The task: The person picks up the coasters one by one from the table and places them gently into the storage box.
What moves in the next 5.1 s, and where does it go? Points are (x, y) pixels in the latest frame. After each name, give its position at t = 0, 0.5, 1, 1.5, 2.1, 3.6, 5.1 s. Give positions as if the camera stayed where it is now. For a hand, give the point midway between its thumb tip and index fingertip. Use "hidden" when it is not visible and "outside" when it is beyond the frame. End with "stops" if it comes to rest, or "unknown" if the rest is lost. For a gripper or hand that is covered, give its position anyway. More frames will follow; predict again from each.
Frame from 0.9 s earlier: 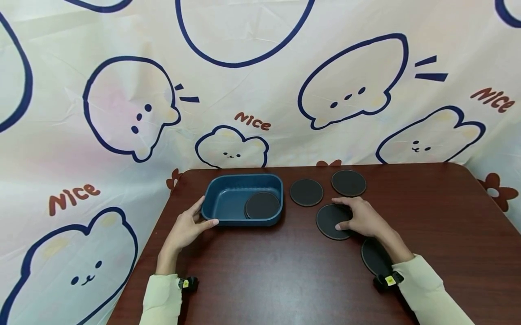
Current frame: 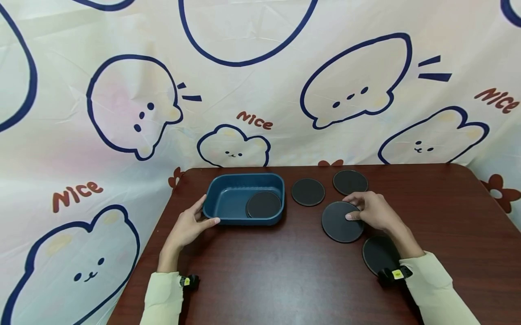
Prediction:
round black coaster: (343, 221) (342, 212) (342, 203) (343, 197) (345, 190) (318, 185) (295, 187)
right hand: (340, 209) (345, 201) (348, 193) (350, 189) (354, 183) (326, 178) (303, 177)

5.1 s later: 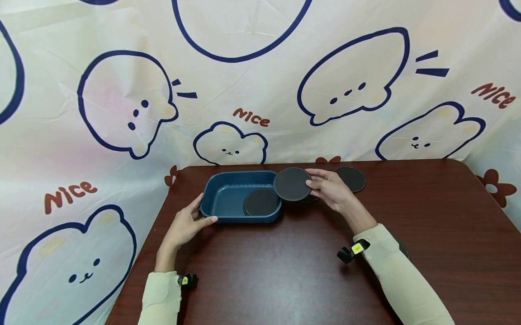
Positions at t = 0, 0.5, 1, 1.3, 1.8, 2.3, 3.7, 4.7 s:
round black coaster: (293, 184) (285, 185) (279, 187) (275, 187) (268, 189) (264, 191) (261, 198) (261, 203)
right hand: (301, 174) (293, 176) (287, 177) (282, 178) (276, 179) (270, 179) (262, 185) (300, 173)

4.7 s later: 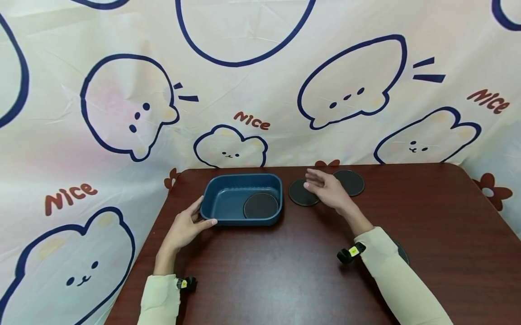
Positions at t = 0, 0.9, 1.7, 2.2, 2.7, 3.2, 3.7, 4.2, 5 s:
round black coaster: (304, 192) (305, 192) (306, 191) (311, 189) (316, 189) (315, 187) (314, 186) (318, 185) (319, 183)
right hand: (300, 176) (304, 178) (302, 184) (312, 183) (319, 183) (321, 182) (321, 182) (324, 181) (327, 179)

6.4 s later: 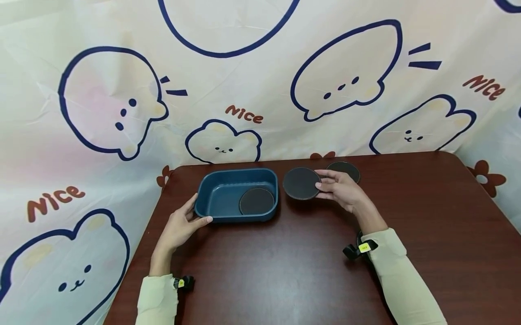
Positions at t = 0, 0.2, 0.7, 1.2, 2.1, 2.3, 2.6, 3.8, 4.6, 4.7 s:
round black coaster: (302, 183) (298, 183) (287, 185) (278, 185) (266, 187) (264, 187) (261, 188) (257, 192) (258, 195) (258, 199)
right hand: (311, 178) (306, 177) (296, 178) (286, 178) (273, 180) (271, 179) (267, 179) (262, 182) stops

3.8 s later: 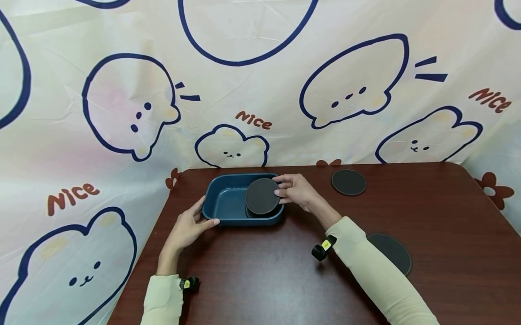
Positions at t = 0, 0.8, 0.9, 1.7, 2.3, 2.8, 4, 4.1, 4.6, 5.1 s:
right hand: (269, 186) (267, 185) (268, 185) (304, 179) (335, 172) (348, 167) (345, 176) (347, 175) (355, 175) (361, 176)

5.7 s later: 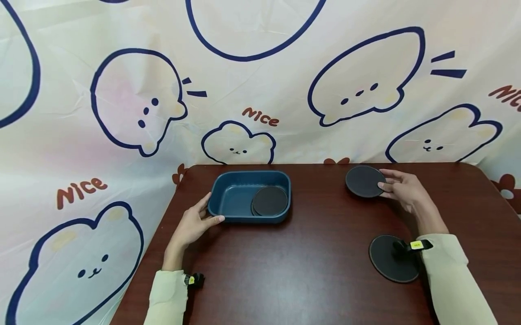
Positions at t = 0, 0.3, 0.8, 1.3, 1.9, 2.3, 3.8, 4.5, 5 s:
round black coaster: (366, 181) (368, 181) (366, 179) (363, 180) (351, 180) (343, 179) (306, 185) (290, 189) (280, 193)
right hand: (374, 176) (376, 176) (374, 176) (370, 176) (360, 176) (351, 175) (314, 178) (298, 182) (288, 185)

